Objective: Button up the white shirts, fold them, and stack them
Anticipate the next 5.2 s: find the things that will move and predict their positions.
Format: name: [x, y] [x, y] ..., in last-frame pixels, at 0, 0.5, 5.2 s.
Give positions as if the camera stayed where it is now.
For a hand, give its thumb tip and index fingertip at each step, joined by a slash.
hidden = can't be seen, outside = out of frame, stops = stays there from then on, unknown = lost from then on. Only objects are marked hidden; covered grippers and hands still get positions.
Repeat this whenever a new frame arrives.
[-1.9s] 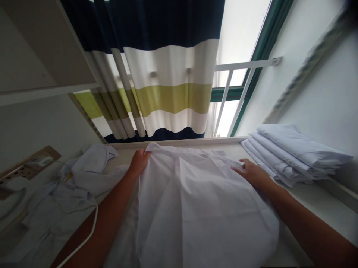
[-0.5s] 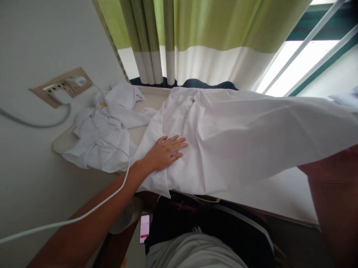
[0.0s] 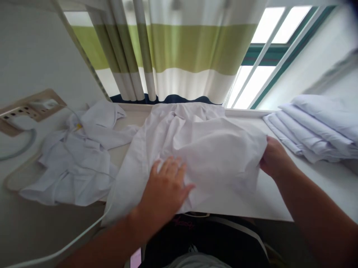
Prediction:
white button-up shirt: [187, 153] [194, 156] [245, 189]
left hand: [190, 187]/[188, 168] [204, 205]/[208, 205] [195, 176]/[195, 179]
right hand: [247, 138]/[245, 136] outside unknown

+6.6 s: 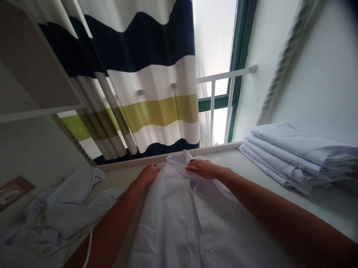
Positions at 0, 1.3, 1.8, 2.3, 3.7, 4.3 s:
white button-up shirt: [190, 220] [188, 228] [187, 227] [182, 225] [179, 221] [178, 217]
left hand: [163, 167]/[160, 166] [121, 196]/[121, 197] unknown

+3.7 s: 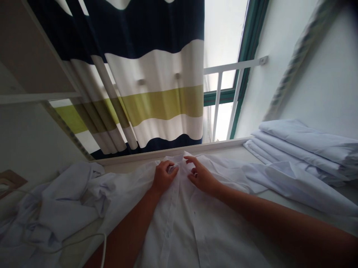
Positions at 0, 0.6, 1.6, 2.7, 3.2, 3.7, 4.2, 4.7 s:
white button-up shirt: [185, 220] [183, 216] [188, 226] stops
left hand: [178, 168]/[176, 168] [183, 172]/[181, 172] [186, 173]/[186, 177] stops
right hand: [189, 177]/[184, 159] [188, 176]/[186, 170] [189, 176]/[188, 175] [190, 175]/[188, 173] [189, 176]/[188, 175] stops

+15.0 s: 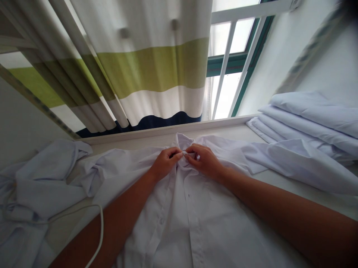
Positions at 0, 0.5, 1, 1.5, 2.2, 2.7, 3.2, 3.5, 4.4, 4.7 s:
left hand: [184, 153]/[183, 159] [184, 153]/[184, 159] [185, 153]/[184, 158] [186, 156]/[185, 159] [184, 155]/[182, 162] [185, 156]/[183, 162] [183, 153]/[182, 159] [185, 156]/[183, 161] [183, 153]/[182, 153] [181, 150]/[180, 152]
right hand: [186, 156]/[187, 157] [188, 156]/[186, 157] [187, 155]/[186, 154] [188, 157]/[186, 157] [188, 158]/[186, 158] [186, 158]/[186, 159] [184, 159]/[185, 159] [185, 158]/[187, 161] [189, 149]/[189, 148] [188, 151]/[187, 151]

